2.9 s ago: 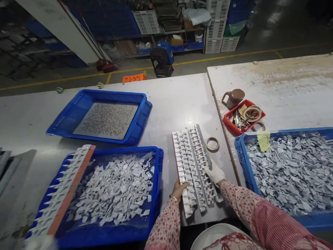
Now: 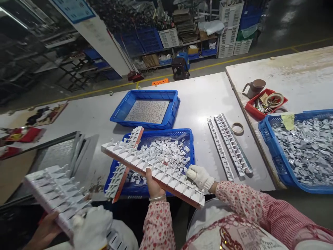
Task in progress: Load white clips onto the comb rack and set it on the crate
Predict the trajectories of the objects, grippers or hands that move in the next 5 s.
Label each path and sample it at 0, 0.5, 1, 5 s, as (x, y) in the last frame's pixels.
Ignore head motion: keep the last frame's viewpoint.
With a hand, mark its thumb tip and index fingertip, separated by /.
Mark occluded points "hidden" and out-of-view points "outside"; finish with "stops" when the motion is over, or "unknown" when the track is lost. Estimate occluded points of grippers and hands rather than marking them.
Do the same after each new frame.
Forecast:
wide white comb rack with orange edge: (152, 174) (143, 176) (134, 179) (143, 179)
right hand: (187, 172)/(190, 177) (175, 171)/(176, 172) (175, 184)/(176, 183) (169, 199)/(169, 170)

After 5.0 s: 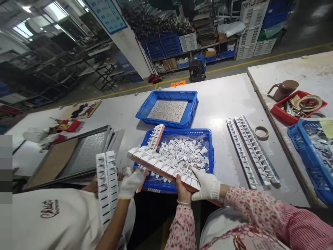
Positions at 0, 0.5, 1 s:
right hand: (193, 195)/(192, 167) (198, 173)/(195, 166) (190, 166)/(191, 170)

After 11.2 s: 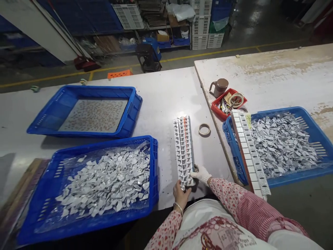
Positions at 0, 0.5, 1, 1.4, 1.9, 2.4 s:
left hand: (189, 188)/(181, 181) (190, 190)/(186, 178) (198, 194)/(196, 179) (197, 196)/(193, 183) unknown

